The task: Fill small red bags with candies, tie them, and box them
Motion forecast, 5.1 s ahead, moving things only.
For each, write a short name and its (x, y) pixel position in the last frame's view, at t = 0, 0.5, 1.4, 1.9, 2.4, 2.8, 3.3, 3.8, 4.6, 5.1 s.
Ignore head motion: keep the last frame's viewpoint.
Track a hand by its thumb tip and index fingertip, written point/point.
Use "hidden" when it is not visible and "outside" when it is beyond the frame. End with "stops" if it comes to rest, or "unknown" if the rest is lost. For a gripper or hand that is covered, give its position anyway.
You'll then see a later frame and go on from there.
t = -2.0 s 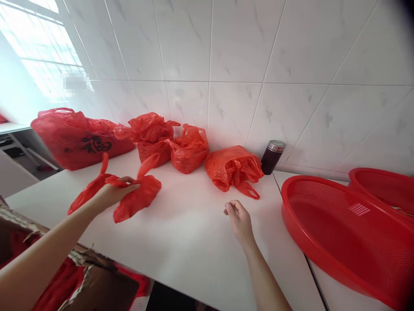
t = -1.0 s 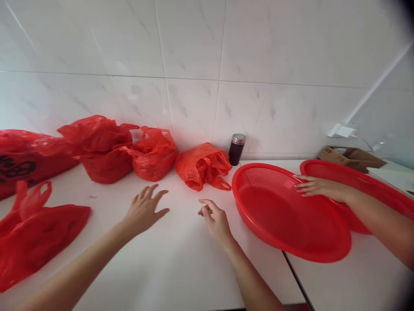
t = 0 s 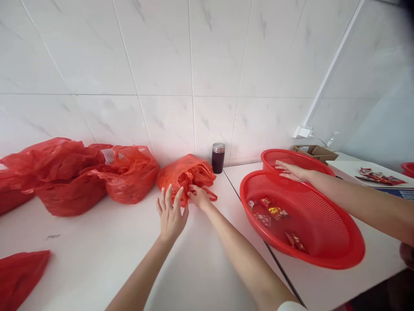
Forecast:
small red plastic bag: hidden hidden (203, 228) (197, 255) (188, 254) (188, 257) (203, 270) (203, 276) (208, 273) (214, 261)
red polka-dot candy packet: (264, 219) (264, 219) (264, 219) (264, 219) (264, 219) (264, 219) (264, 219) (264, 219) (246, 195) (216, 254)
left hand: (184, 206)/(183, 190) (192, 191)/(193, 177) (189, 215)/(190, 193) (169, 245)/(176, 248) (128, 277)/(120, 265) (164, 248)/(171, 244) (162, 264)/(172, 263) (171, 280)/(181, 255) (175, 269)/(171, 240) (186, 269)/(184, 240)
right hand: (190, 193)/(188, 188) (198, 192)/(196, 188) (213, 260)/(209, 260) (197, 271)/(191, 273) (220, 260)/(213, 238) (231, 275)/(225, 286) (208, 275)/(192, 276) (234, 290)/(211, 254) (246, 202)/(241, 192) (247, 194)/(243, 193)

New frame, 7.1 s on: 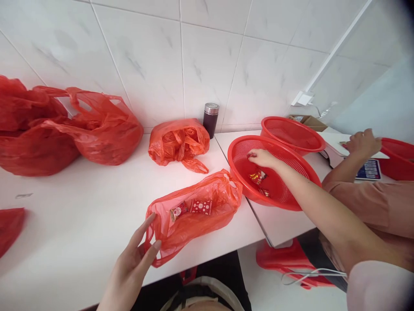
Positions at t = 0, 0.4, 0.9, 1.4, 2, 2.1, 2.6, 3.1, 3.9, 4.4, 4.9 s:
small red plastic bag: (193, 215) (193, 215) (192, 219) (191, 222) (188, 222) (187, 227) (189, 228) (195, 227) (188, 232) (191, 229) (192, 228)
dark red candy packet with gold lettering: (252, 156) (229, 165) (186, 217) stops
yellow and red candy packet: (257, 177) (257, 177) (255, 171) (254, 167) (197, 207) (200, 209) (197, 214) stops
red and gold candy packet: (265, 192) (265, 192) (265, 192) (265, 192) (265, 192) (265, 192) (265, 192) (237, 204) (188, 225) (194, 229) (194, 229)
left hand: (159, 236)/(153, 216) (159, 232)/(153, 214) (159, 239)/(151, 215) (154, 242)/(152, 217) (153, 239)/(150, 214) (153, 241)/(149, 215) (156, 238)/(153, 214) (156, 240)/(152, 215) (152, 242)/(147, 215) (152, 238)/(148, 215) (155, 234)/(128, 211)
right hand: (247, 160)/(247, 158) (236, 156)/(227, 155) (230, 174)/(217, 174) (251, 172)/(246, 167) (216, 215)/(189, 217) (218, 218)/(190, 218) (224, 219)/(208, 218) unknown

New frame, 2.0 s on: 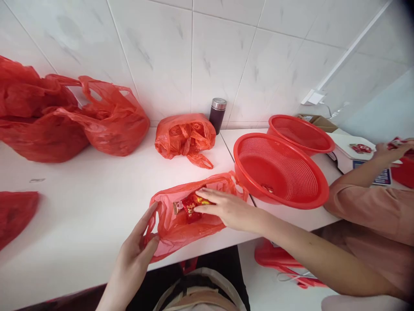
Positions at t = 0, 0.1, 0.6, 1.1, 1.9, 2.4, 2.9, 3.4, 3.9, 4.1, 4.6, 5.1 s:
small red plastic bag: (193, 214) (192, 218) (194, 220) (199, 220) (192, 223) (195, 221) (197, 220) (190, 217) (157, 187) (159, 189) (172, 173) (160, 187)
red and gold candy packet: (268, 188) (268, 188) (268, 188) (238, 200) (193, 217) (198, 222) (198, 222) hidden hidden hidden hidden hidden
left hand: (160, 228)/(157, 204) (159, 229)/(156, 205) (163, 227)/(159, 204) (162, 228)/(158, 205) (158, 230)/(154, 205) (159, 227)/(155, 205) (162, 222)/(136, 200) (118, 206)/(120, 199) (98, 112)/(105, 110) (94, 104)/(112, 120) (104, 79)/(125, 99) (185, 126)/(163, 136)
right hand: (221, 209)/(195, 209) (222, 212)/(195, 210) (230, 213)/(213, 211) unknown

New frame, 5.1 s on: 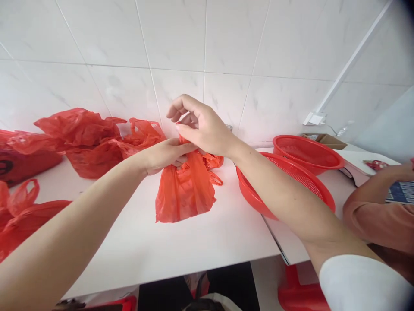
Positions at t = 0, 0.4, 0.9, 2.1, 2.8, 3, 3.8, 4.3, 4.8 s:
small red plastic bag: (185, 188) (182, 195) (191, 198) (191, 208) (191, 210) (191, 212) (190, 212) (199, 210) (181, 193)
left hand: (201, 149)/(188, 156) (187, 162)/(183, 174) (181, 169)/(191, 162) (174, 194)/(176, 198) (181, 192)/(180, 193) (187, 197)/(184, 196) (166, 209)/(174, 206) (193, 200)/(196, 194) (173, 184)/(175, 181)
right hand: (183, 130)/(172, 122) (193, 170)/(188, 163) (191, 163)/(184, 165) (204, 185)/(203, 186) (195, 191)/(203, 183) (193, 197)/(199, 186) (221, 178)/(217, 179) (221, 176)/(219, 169) (208, 188)/(209, 177)

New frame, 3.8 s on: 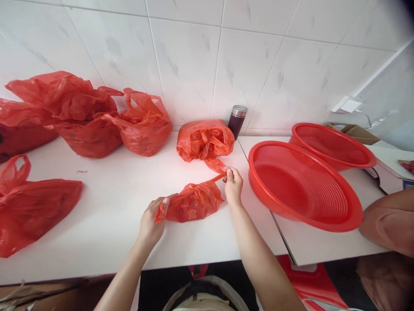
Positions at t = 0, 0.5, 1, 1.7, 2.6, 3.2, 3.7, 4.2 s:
small red plastic bag: (193, 202) (203, 201) (184, 184) outside outside outside outside outside
left hand: (167, 200)/(176, 195) (196, 192)/(200, 184) (174, 173)/(177, 169) (15, 192)/(24, 187) outside outside unknown
right hand: (230, 169)/(224, 169) (230, 167)/(228, 158) (214, 179)/(216, 166) (205, 185)/(205, 184) (205, 187)/(206, 183) stops

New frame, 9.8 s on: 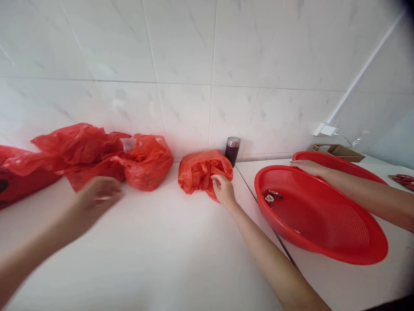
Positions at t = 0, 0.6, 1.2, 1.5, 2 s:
small red plastic bag: hidden (212, 179) (229, 209) (212, 205) (209, 230)
left hand: (118, 191)/(116, 186) (199, 175)/(202, 159) (224, 192)/(221, 175) (211, 206)/(216, 212) (162, 214)/(166, 213)
right hand: (215, 182)/(211, 178) (217, 195)/(215, 197) (257, 220)/(249, 224) (239, 209)/(231, 202) (233, 228)/(231, 227)

